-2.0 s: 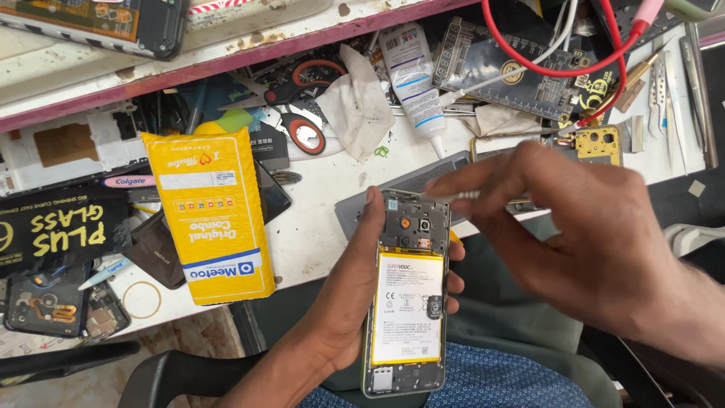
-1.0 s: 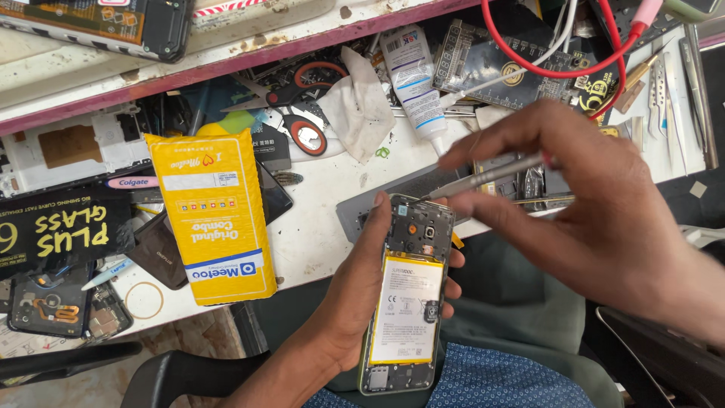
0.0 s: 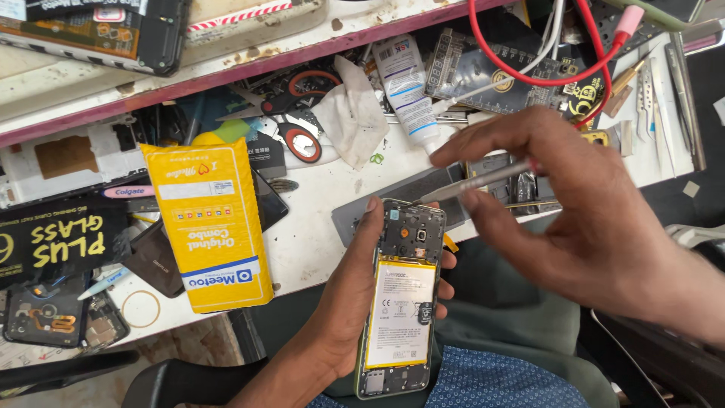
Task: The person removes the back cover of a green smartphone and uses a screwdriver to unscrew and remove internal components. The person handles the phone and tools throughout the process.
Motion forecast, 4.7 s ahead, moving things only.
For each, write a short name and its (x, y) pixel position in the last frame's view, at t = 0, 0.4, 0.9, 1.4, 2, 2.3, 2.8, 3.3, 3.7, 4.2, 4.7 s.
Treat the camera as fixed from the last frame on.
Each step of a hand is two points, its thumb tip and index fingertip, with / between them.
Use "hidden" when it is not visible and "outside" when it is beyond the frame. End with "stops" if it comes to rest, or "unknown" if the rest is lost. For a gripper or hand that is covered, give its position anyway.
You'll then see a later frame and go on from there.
silver screwdriver with red cap: (473, 182) (488, 190) (474, 229) (470, 239) (475, 220) (465, 231) (455, 235) (441, 228) (454, 229) (479, 215) (481, 200)
left hand: (369, 205)/(438, 224) (364, 203)/(437, 234) (362, 202)/(436, 223) (362, 203)/(434, 209) (370, 206)/(446, 241) (370, 206)/(443, 254) (374, 203)/(455, 255) (367, 203)/(439, 243) (368, 201)/(436, 253) (353, 200)/(421, 206) (364, 204)/(438, 234)
right hand: (467, 206)/(465, 152) (469, 212)/(483, 174) (455, 247)/(466, 205) (444, 264)/(466, 223) (442, 255)/(451, 203) (431, 256)/(438, 201) (444, 269)/(418, 204) (449, 248)/(426, 195) (448, 263)/(438, 205) (450, 235)/(477, 192) (450, 219)/(476, 179)

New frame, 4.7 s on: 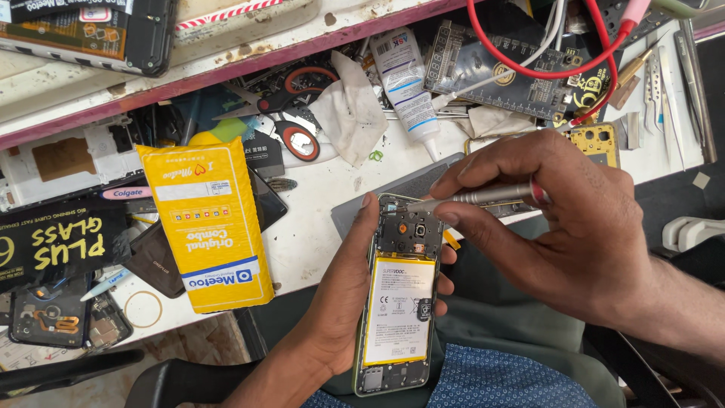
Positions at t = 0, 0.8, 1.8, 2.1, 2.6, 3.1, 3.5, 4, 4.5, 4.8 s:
green smartphone with exposed battery: (400, 296) (397, 302) (405, 308) stops
silver screwdriver with red cap: (481, 196) hidden (479, 193) (482, 188) (477, 197) (490, 193) (495, 198) (499, 211) (489, 213) (488, 188)
black plastic motherboard cover: (409, 228) (412, 234) (426, 241) stops
left hand: (362, 201)/(438, 230) (358, 197)/(446, 258) (366, 202)/(456, 240) (366, 200)/(456, 237) (369, 201)/(458, 236) (367, 202)/(458, 236) (367, 203)/(459, 236) (370, 204)/(461, 241) (367, 200)/(458, 248) (366, 201)/(458, 231)
right hand: (449, 216)/(476, 174) (468, 254)/(459, 229) (458, 215)/(463, 161) (466, 216)/(466, 164) (480, 228)/(454, 180) (474, 215)/(485, 168) (474, 209)/(488, 166) (461, 224)/(501, 176) (468, 238)/(483, 199) (462, 209)/(469, 161)

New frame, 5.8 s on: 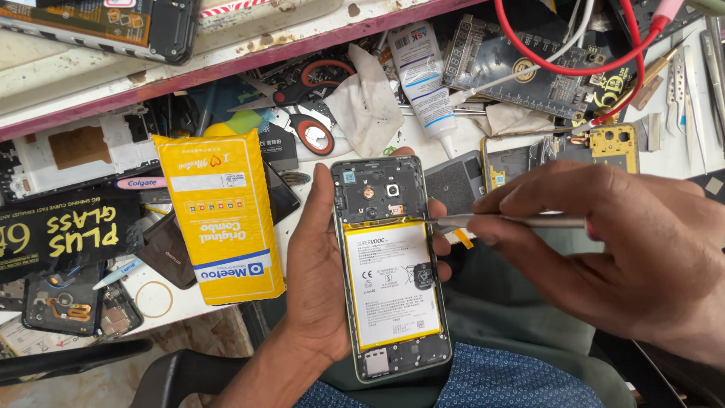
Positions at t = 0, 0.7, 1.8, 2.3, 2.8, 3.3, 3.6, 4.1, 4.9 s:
green smartphone with exposed battery: (391, 271) (376, 261) (368, 259) (369, 257) (375, 258) (375, 254) (398, 273) (406, 271) (297, 231)
silver screwdriver with red cap: (515, 222) (451, 261) (430, 262) (429, 260) (433, 261) (472, 244) (483, 205) (479, 195) (500, 141)
black plastic motherboard cover: (379, 190) (359, 188) (346, 191) (350, 189) (356, 186) (355, 179) (388, 199) (402, 204) (432, 163)
left hand: (312, 170)/(410, 161) (285, 175)/(388, 142) (271, 186)/(366, 139) (278, 185)/(371, 140) (277, 174)/(375, 133) (269, 168)/(378, 123) (313, 179)/(416, 147) (330, 184)/(425, 156) (178, 144)/(300, 109)
right hand: (487, 228)/(525, 191) (450, 285)/(440, 218) (427, 282)/(410, 206) (428, 281)/(414, 214) (431, 280)/(416, 210) (467, 263)/(456, 219) (454, 227)/(448, 211) (457, 211)/(449, 237) (463, 163)/(472, 182)

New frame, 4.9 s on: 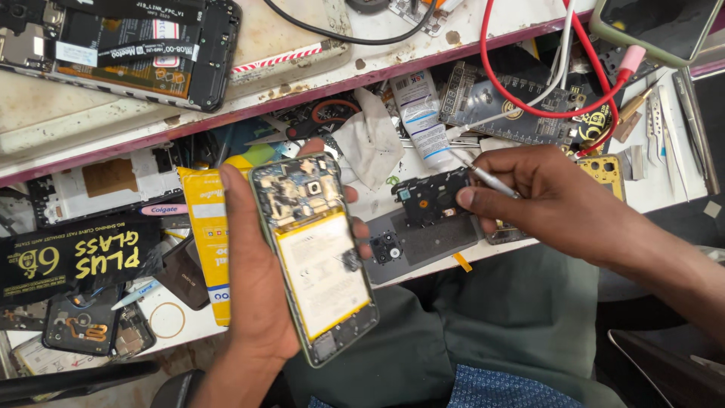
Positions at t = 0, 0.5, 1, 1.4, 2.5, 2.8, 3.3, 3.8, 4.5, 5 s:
green smartphone with exposed battery: (313, 258) (316, 263) (327, 266) (352, 279) (369, 288) (370, 290) (371, 288) (391, 290) (403, 296) (403, 294)
silver screwdriver with red cap: (492, 180) (474, 196) (479, 188) stops
black plastic motherboard cover: (433, 198) (418, 217) (448, 228) stops
left hand: (217, 183)/(317, 151) (231, 174)/(323, 155) (251, 178)/(337, 161) (300, 186)/(374, 182) (336, 198)/(395, 197) (338, 198)/(395, 199) (333, 198)/(395, 194) (343, 207)/(418, 199) (360, 211)/(435, 201) (357, 209)/(436, 200)
right hand: (460, 199)/(468, 215) (449, 216)/(455, 209) (462, 201)/(449, 188) (461, 203)/(450, 193) (455, 205)/(445, 191) stops

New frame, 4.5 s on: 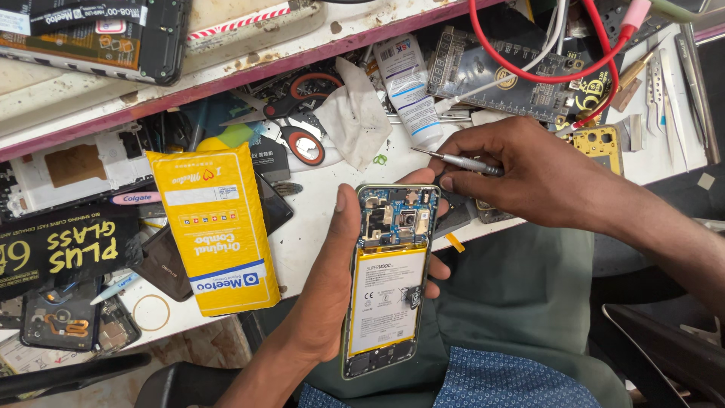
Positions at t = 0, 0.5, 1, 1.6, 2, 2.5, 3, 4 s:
green smartphone with exposed battery: (390, 280) (389, 278) (346, 258) (338, 255) (334, 252) (293, 238) (288, 242) (343, 249)
silver screwdriver with red cap: (464, 163) (465, 161) (470, 155) (472, 138) (477, 134) (474, 135) (426, 184) (465, 182)
black plastic motherboard cover: (450, 207) (450, 207) (428, 203) (422, 185) (420, 176) (419, 177) (386, 234) hidden
left hand: (338, 190)/(423, 176) (335, 189)/(424, 176) (275, 167)/(373, 152) (265, 156)/(362, 150) (247, 162)/(356, 147) (175, 150)/(297, 131) (156, 148)/(290, 130) (237, 166)/(340, 128)
right hand: (444, 184)/(429, 168) (443, 184)/(431, 170) (450, 178)/(439, 162) (467, 164)/(444, 162) (452, 158)/(457, 176) (453, 159)/(455, 172) (399, 206)/(405, 211) (427, 208)/(433, 205)

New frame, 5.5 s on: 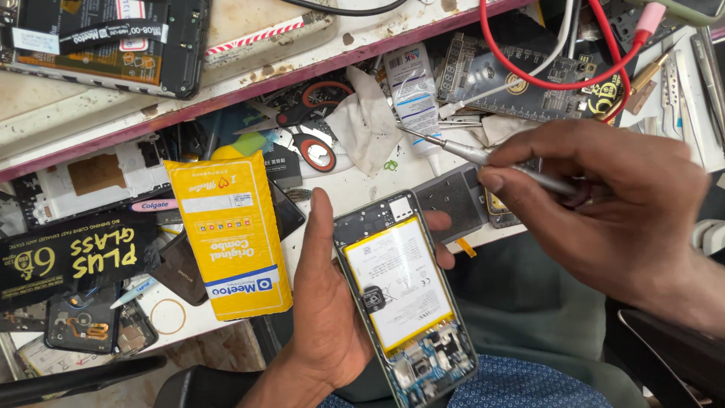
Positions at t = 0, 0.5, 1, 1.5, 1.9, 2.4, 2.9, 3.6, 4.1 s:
green smartphone with exposed battery: (402, 297) (384, 286) (385, 286) (395, 291) (389, 295) (392, 299) (402, 304) stops
silver screwdriver with red cap: (498, 165) (515, 223) (507, 221) (507, 224) (497, 213) (501, 204) (502, 181) (471, 205) (488, 187)
left hand: (308, 195)/(440, 221) (289, 200)/(400, 207) (288, 201)/(409, 208) (311, 215)/(423, 216) (311, 204)/(419, 220) (319, 200)/(429, 224) (321, 201)/(443, 228) (323, 199)/(435, 228) (322, 202)/(436, 230)
right hand: (488, 174)/(492, 145) (484, 222)/(490, 207) (483, 219)/(490, 203) (478, 228)/(485, 209) (481, 236)/(474, 204) (474, 218)/(481, 193) (480, 195)/(502, 147) (470, 229)/(479, 209) (469, 203)/(491, 168)

